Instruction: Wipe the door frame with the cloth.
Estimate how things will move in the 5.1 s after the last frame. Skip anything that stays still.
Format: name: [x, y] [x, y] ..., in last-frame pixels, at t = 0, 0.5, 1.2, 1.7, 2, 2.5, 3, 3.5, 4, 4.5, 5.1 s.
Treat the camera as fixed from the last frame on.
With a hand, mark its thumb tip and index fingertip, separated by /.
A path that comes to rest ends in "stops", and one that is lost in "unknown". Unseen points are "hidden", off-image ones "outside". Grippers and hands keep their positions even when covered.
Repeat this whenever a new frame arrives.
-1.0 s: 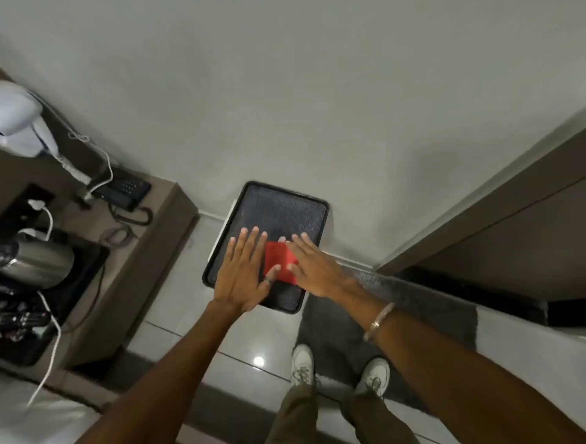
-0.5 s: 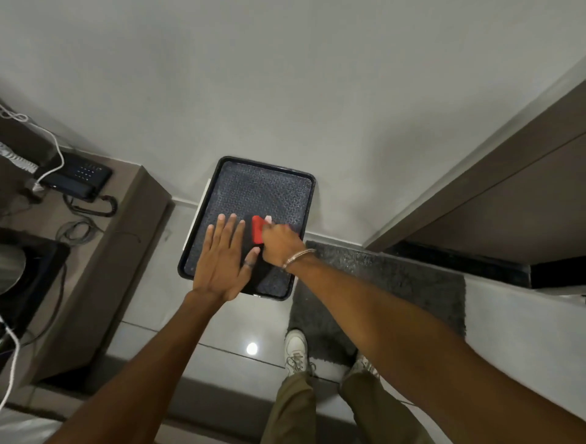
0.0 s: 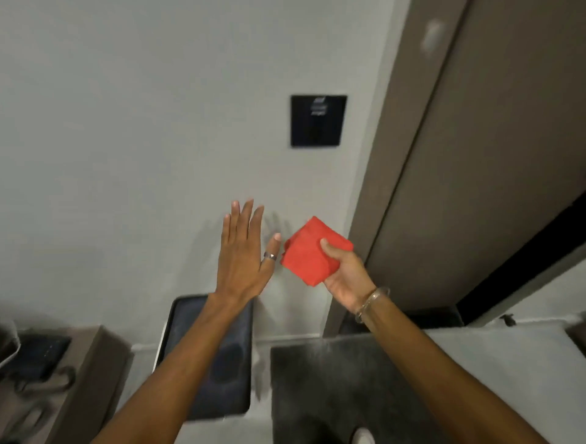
folded red cloth: [315, 251] [480, 83] [458, 3] outside outside outside outside outside outside outside hidden
left hand: [274, 233]/[258, 205] [355, 105]/[345, 56] outside outside outside outside outside outside outside outside unknown
right hand: [321, 242]/[317, 233] [426, 111]/[482, 57] [402, 44]/outside outside [408, 20]/outside [406, 26]/outside outside outside outside outside unknown

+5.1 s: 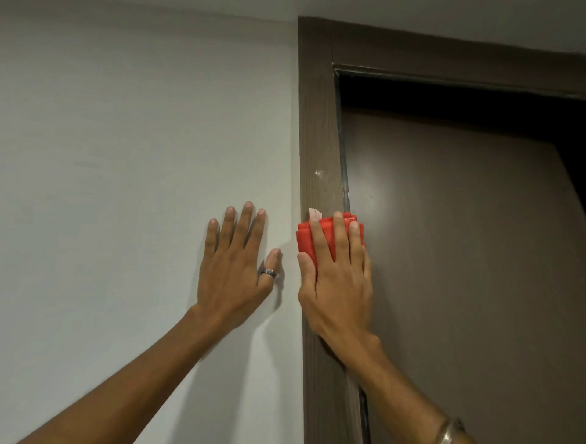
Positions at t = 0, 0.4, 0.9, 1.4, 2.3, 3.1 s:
folded red cloth: [330, 240] [321, 134] [325, 183] [316, 98] [329, 290] outside
left hand: [276, 254]/[259, 210] [276, 237]/[257, 195] [273, 241]/[252, 198] [275, 216]/[255, 176] [279, 368]/[262, 317] outside
right hand: [303, 248]/[323, 210] [302, 145]/[314, 120] [304, 192]/[318, 161] [303, 102]/[313, 83] [300, 299]/[323, 262] outside

